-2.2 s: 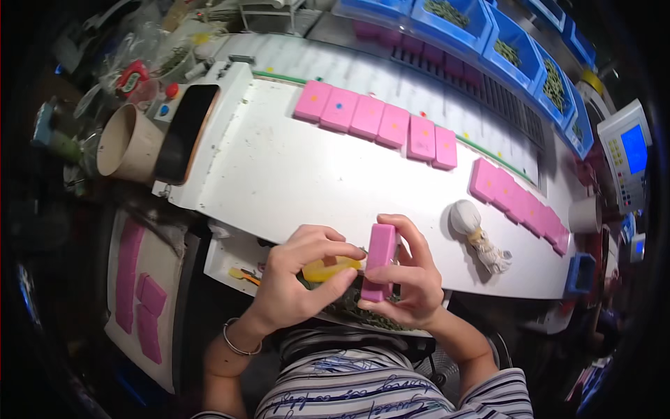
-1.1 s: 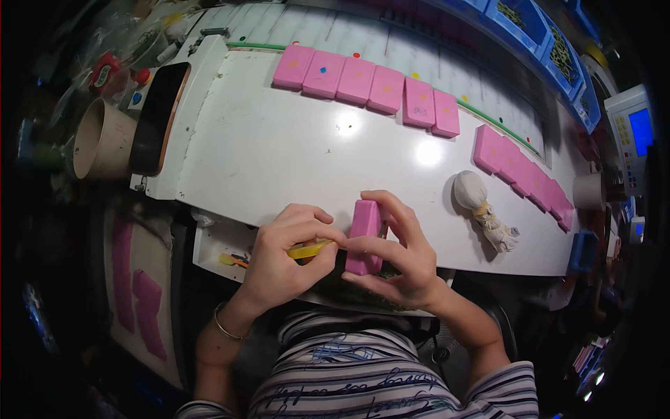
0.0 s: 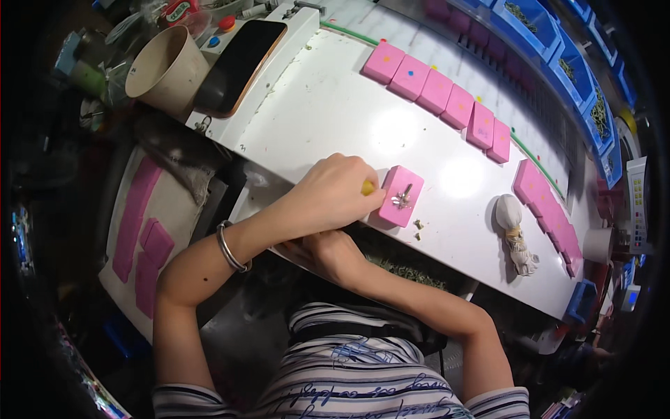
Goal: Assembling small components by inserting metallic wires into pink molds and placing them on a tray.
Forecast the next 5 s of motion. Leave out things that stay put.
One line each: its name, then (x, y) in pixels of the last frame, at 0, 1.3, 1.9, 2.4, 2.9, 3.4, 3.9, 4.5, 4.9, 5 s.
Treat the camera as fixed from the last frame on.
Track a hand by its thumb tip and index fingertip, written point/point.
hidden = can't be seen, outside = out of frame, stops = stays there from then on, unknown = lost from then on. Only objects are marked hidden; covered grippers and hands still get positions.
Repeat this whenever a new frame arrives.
yellow tape roll: (367, 188) (408, 225) (408, 228) (407, 229) (409, 234) (407, 234) (406, 241) (332, 196) (271, 212) (269, 216)
left hand: (379, 194)/(365, 196) (420, 230)/(417, 225) (422, 227)/(425, 220) (422, 230)/(421, 225) (424, 235)/(421, 230) (424, 234)/(420, 231) (423, 238)/(419, 235) (351, 192)/(357, 190) (281, 206)/(290, 197) (285, 209)/(294, 203)
right hand: (303, 249)/(307, 239) (449, 221)/(456, 208) (437, 227)/(446, 225) (438, 228)/(448, 225) (436, 227)/(444, 226) (438, 233)/(448, 231) (433, 231)/(440, 230) (401, 253)/(399, 241) (296, 245)/(311, 236) (297, 245)/(313, 235)

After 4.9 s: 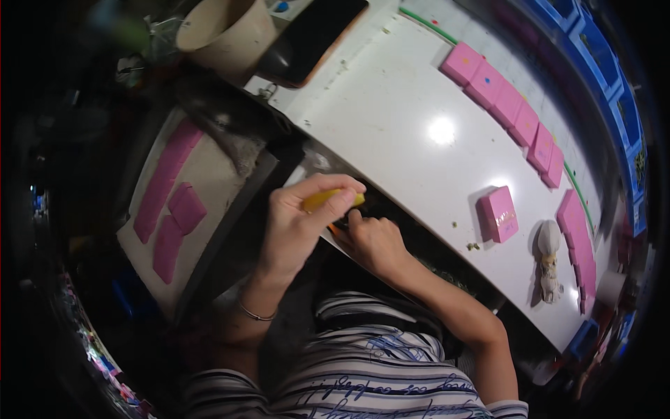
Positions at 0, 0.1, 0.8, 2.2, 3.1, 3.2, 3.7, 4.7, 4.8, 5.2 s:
yellow tape roll: (333, 199) (328, 203) (357, 191) (300, 222) (305, 228) (313, 231) (363, 223) (382, 199) (382, 199) (301, 179)
left hand: (346, 195)/(355, 187) (348, 199)/(357, 193) (381, 186)/(385, 176) (314, 212)/(323, 206) (331, 222)/(338, 210) (341, 227)/(347, 212) (370, 231)/(378, 208) (382, 229)/(387, 188) (385, 229)/(390, 189) (307, 198)/(302, 170)
right hand: (340, 233)/(356, 225) (340, 233)/(358, 225) (367, 207)/(371, 203) (375, 225)/(375, 219) (363, 239)/(366, 227) (376, 230)/(377, 211) (390, 224)/(393, 210) (412, 210)/(407, 210) (412, 207)/(409, 201) (481, 211)/(474, 211)

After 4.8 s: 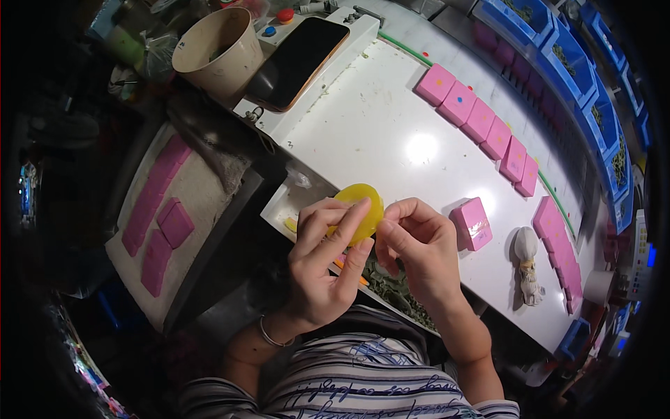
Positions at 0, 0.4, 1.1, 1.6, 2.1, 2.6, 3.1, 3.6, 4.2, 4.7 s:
pink mold with metal piece and clear tape: (472, 224) (472, 224) (473, 222) (538, 250) (601, 239) hidden hidden hidden hidden hidden
yellow tape roll: (357, 212) (284, 195) (332, 211) stops
left hand: (361, 240)/(364, 203) (291, 213)/(286, 187) (452, 229)/(466, 206) (516, 224)/(521, 218) (469, 254)/(480, 236) (471, 256)/(473, 239) (461, 257)/(471, 237) (476, 262)/(490, 248) (474, 263)/(488, 247) (420, 292)/(431, 272)
right hand: (385, 219)/(382, 214) (453, 221)/(447, 222) (470, 241)/(484, 214) (554, 260)/(535, 243) (608, 244)/(603, 238) (623, 250)/(622, 248) (619, 249)/(619, 246) (606, 244)/(602, 241) (516, 200)/(532, 173) (500, 202)/(496, 176)

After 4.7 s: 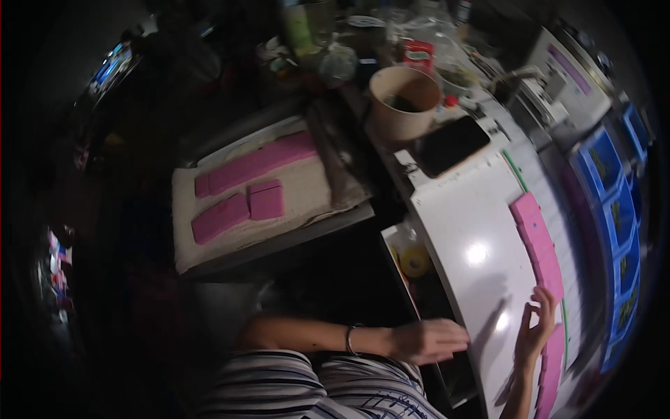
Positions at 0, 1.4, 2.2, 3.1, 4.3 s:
row of pink molds: (262, 160) (271, 159) (502, 283) (487, 282) (487, 286)
small pink mold: (203, 185) (203, 185) (203, 185) (314, 206) (471, 218)
pink mold with blue cavity: hidden hidden hidden (513, 318) (517, 338)
pink mold with handwriting: hidden hidden hidden (504, 305) (507, 324)
left hand: (445, 351)/(463, 338) (251, 185)/(243, 148) (480, 297)/(507, 252) (315, 230)/(310, 177) (468, 239)/(469, 200)
right hand: (529, 308)/(535, 287) (286, 175)/(281, 137) (494, 323)/(529, 296) (491, 328)/(527, 302) (490, 337)/(528, 326)

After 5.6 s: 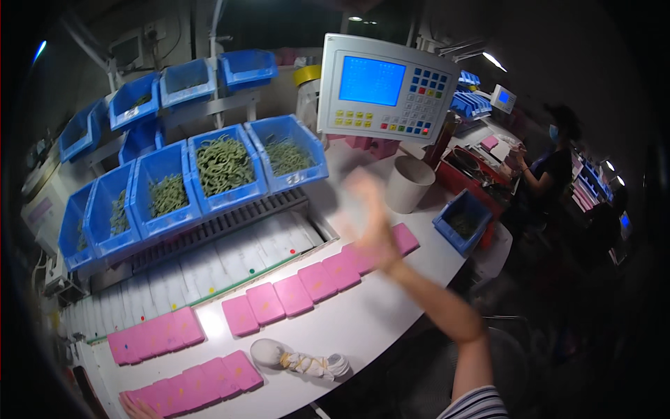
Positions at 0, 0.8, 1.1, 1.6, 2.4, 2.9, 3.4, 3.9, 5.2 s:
pink mold with blue cavity: (244, 371) (246, 390) (230, 406) (237, 407) outside outside (212, 417) outside outside
green wax casting with stem: hidden hidden hidden hidden (216, 412) (228, 417) (220, 416) (227, 409) (231, 417)
left hand: (142, 398)/(124, 392) outside/(237, 407) (233, 404)/(249, 390) (229, 410)/(255, 394) (196, 402)/(235, 409) (192, 408)/(224, 394) (197, 394)/(215, 394) (195, 405)/(218, 398) outside/(236, 415)
right hand: (335, 218)/(355, 175) (268, 399)/(231, 366) outside/(217, 399) (254, 413)/(230, 401) (221, 401)/(210, 396) (219, 388)/(213, 400) (226, 410)/(222, 405) (243, 409)/(230, 402) (261, 416)/(259, 415)

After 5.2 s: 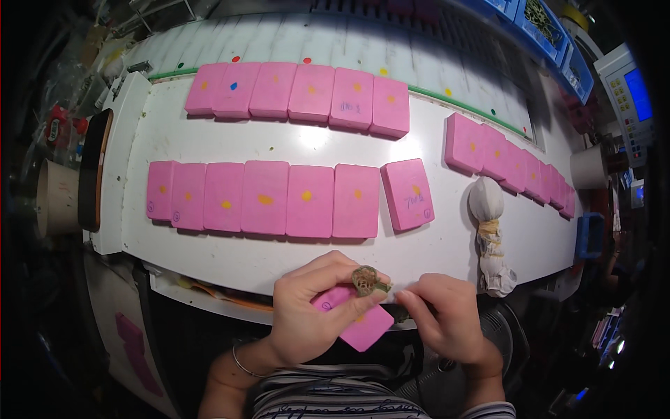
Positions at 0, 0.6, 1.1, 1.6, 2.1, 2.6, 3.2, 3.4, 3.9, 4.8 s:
white cloth powder pouch: (489, 231) (489, 231) (489, 231) (502, 251) (456, 248) (473, 256) (419, 285) (469, 280) (433, 285) (495, 248)
pink mold with blue cavity: (354, 316) (307, 278) (351, 280) (400, 251) (400, 264) (395, 242) (400, 219) (390, 234) (418, 221) (412, 262)
left hand: (379, 298)/(381, 280) (287, 209)/(317, 217) (317, 202)/(390, 235) (397, 181)/(422, 215) (391, 182)/(409, 226) (375, 176)/(422, 213) (365, 203)/(390, 165) (366, 214)/(385, 170) (396, 210)/(403, 176) (408, 279)/(410, 237)
right hand: (403, 294)/(405, 292) outside (426, 253)/(412, 208) (470, 276)/(491, 237) (446, 272)/(444, 236) (470, 281)/(485, 222) (428, 316)/(431, 270) (433, 314)/(447, 266) (439, 314)/(453, 259) (422, 277)/(435, 253)

